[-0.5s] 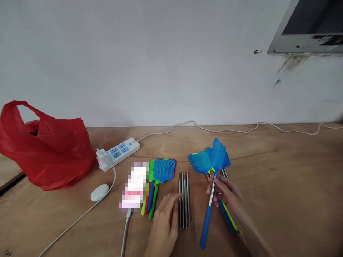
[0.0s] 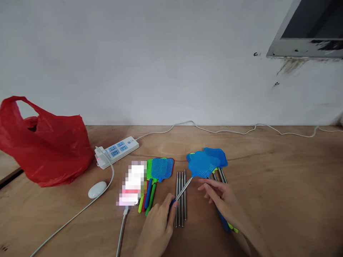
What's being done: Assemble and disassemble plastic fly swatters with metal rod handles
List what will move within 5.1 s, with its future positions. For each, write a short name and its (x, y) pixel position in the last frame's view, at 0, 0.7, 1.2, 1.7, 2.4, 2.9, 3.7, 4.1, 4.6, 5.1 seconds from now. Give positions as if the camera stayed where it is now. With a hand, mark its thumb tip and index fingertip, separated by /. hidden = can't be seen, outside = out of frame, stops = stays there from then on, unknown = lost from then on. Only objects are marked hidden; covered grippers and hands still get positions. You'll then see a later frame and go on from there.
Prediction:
blue fly swatter head: (202, 164) (215, 173) (226, 181) (227, 182) (219, 186) (200, 169) (205, 161) (216, 167) (246, 169) (232, 170)
metal telescopic rod: (184, 189) (184, 198) (186, 192) (185, 201) (185, 208) (181, 192) (187, 195) (192, 200) (202, 197) (201, 211)
blue handle grip: (172, 204) (170, 200) (169, 198) (156, 211) (168, 214) (165, 208) (178, 209) (181, 214) (166, 212) (159, 184)
left hand: (175, 204)/(177, 201) (176, 202)/(174, 200) (172, 197)/(167, 201) (164, 211)/(160, 214) (173, 214)/(167, 219) (170, 202)/(170, 211) (178, 208)/(181, 209) (185, 215)/(184, 222) (166, 212)/(168, 224) (158, 190)/(160, 178)
right hand: (205, 184)/(198, 182) (194, 198)/(196, 197) (204, 185)/(203, 191) (206, 198)/(208, 200) (196, 204)/(198, 210) (209, 174)/(206, 174) (194, 177)/(197, 181) (193, 171)/(201, 186) (215, 166)/(226, 180) (207, 176)/(216, 187)

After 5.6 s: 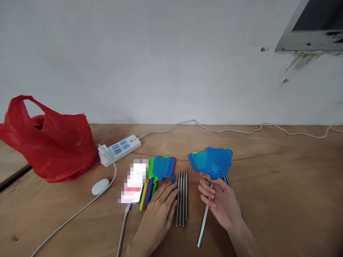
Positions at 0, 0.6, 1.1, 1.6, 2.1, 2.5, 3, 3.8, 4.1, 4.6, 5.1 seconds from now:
blue fly swatter head: (218, 163) (221, 163) (197, 159) (188, 167) (178, 171) (176, 172) (182, 170) (183, 169) (186, 167) (168, 166) (164, 167)
metal telescopic rod: (205, 215) (207, 215) (222, 219) (216, 203) (207, 195) (200, 194) (214, 187) (214, 190) (210, 183) (214, 188) (211, 200)
blue handle grip: (173, 180) (165, 189) (159, 184) (159, 184) hidden hidden hidden hidden hidden (156, 205) (156, 205)
left hand: (172, 200)/(182, 190) (167, 201)/(172, 205) (156, 198)/(165, 197) (158, 196)/(165, 195) (161, 188)/(162, 179) (172, 188)/(173, 183) (174, 191)/(178, 192) (169, 187)/(172, 187) (175, 184)/(176, 186) (162, 170)/(162, 181) (155, 169)/(152, 165)
right hand: (209, 179)/(205, 179) (209, 179)/(205, 178) (198, 179)/(193, 182) (199, 182)/(198, 193) (195, 185)/(200, 199) (191, 190)/(198, 203) (202, 182)/(201, 185) (196, 179)/(197, 181) (197, 179)/(199, 185) (198, 180)/(202, 190) (199, 167)/(196, 179)

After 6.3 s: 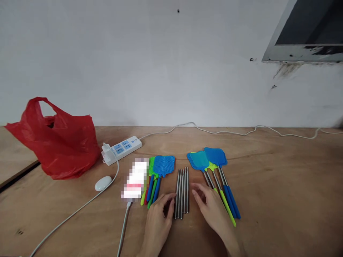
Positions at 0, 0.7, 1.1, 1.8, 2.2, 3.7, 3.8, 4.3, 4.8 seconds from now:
blue fly swatter head: (198, 160) (198, 160) (198, 160) (198, 160) (198, 160) (218, 159) (221, 162) (219, 160) (222, 164)
metal telescopic rod: (207, 180) (207, 180) (207, 180) (207, 180) (208, 180) (197, 186) (197, 184) (195, 186) (197, 190)
blue handle grip: (219, 201) (219, 201) (219, 201) (219, 201) (219, 201) (185, 195) (182, 190) (177, 198) (182, 200)
metal telescopic rod: (177, 193) (177, 193) (177, 193) (179, 191) (179, 191) (176, 184) (174, 188) stops
left hand: (173, 199)/(179, 197) (178, 220)/(182, 197) (180, 217)/(183, 195) (181, 215)/(183, 194) (181, 211)/(182, 197) (185, 207)/(186, 205) (181, 204)/(181, 200) (178, 204)/(180, 206) (176, 208)/(177, 220)
right hand: (195, 191)/(190, 189) (197, 198)/(186, 189) (197, 198)/(187, 189) (197, 197)/(189, 189) (209, 180)/(204, 178) (203, 177)/(198, 181) (203, 176)/(197, 179) (201, 177)/(198, 181) (204, 180)/(205, 184)

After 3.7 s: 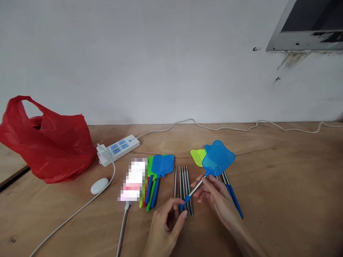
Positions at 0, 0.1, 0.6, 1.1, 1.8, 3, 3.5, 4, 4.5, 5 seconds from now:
blue fly swatter head: (219, 158) (222, 162) (220, 159) (223, 164) (214, 169) (225, 160) (236, 158) (226, 167) (228, 168) (234, 148)
metal telescopic rod: (197, 187) (196, 185) (194, 188) (196, 192) (187, 203) (191, 195) (194, 188) (188, 188) (196, 191) (217, 196)
blue handle grip: (184, 203) (180, 197) (176, 206) (181, 207) (176, 216) hidden (161, 209) (162, 203) (174, 208) (163, 198)
left hand: (185, 210)/(185, 207) (181, 207)/(180, 202) (177, 207)/(180, 208) (175, 212)/(177, 224) (179, 215)/(182, 220) (173, 218)/(172, 231) (163, 210)/(164, 211) (161, 205)/(163, 208) (174, 212)/(176, 215) (160, 204)/(164, 203)
right hand: (203, 179)/(197, 182) (203, 178)/(197, 180) (201, 178)/(198, 183) (204, 182)/(206, 185) (196, 189)/(198, 190) (206, 175)/(209, 177) (223, 168)/(217, 170) (211, 172)/(203, 175) (195, 185)/(189, 193) (221, 167)/(221, 181)

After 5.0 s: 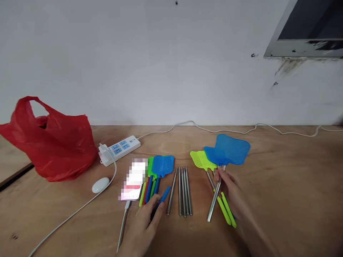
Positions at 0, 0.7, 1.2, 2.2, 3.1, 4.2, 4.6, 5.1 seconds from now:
blue fly swatter head: (232, 150) (196, 154) (192, 156) (192, 155) (165, 189) (163, 192) (157, 190) (164, 190)
metal telescopic rod: (215, 196) (212, 209) (214, 208) (212, 203) (199, 203) (210, 198) (204, 198) (206, 190)
left hand: (160, 204)/(164, 203) (157, 199)/(157, 197) (163, 204)/(163, 205) (158, 207)/(163, 201) (160, 195)/(156, 189) (159, 193)/(153, 183) (152, 189)/(145, 176) (156, 189)/(154, 181)
right hand: (220, 167)/(220, 181) (196, 178)/(204, 196) (194, 180)/(205, 198) (198, 177)/(201, 191) (187, 201)/(201, 212) (189, 196)/(184, 202) (184, 194)/(176, 196) (194, 184)/(192, 191)

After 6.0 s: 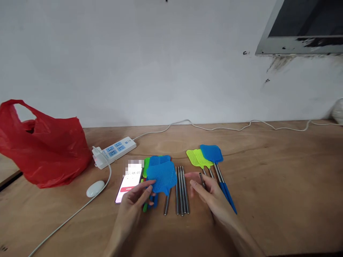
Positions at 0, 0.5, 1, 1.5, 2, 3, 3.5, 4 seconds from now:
blue fly swatter head: (161, 176) (161, 164) stops
metal telescopic rod: (207, 196) (208, 193) (203, 191) (200, 189) (187, 187) (188, 187) (196, 179) (206, 177)
metal telescopic rod: (167, 202) (167, 202) (167, 202) (167, 202) (169, 189) (175, 190) stops
left hand: (153, 186)/(155, 181) (155, 166)/(156, 164) (155, 169)/(155, 164) (159, 181)/(160, 183) (167, 198)/(172, 198) (174, 215)/(179, 193) stops
right hand: (191, 180)/(184, 177) (203, 171)/(194, 178) (197, 175)/(191, 179) (196, 179)/(192, 174) (195, 189)/(190, 179) (191, 192)/(191, 191) (200, 184)/(201, 186) (207, 174)/(204, 174)

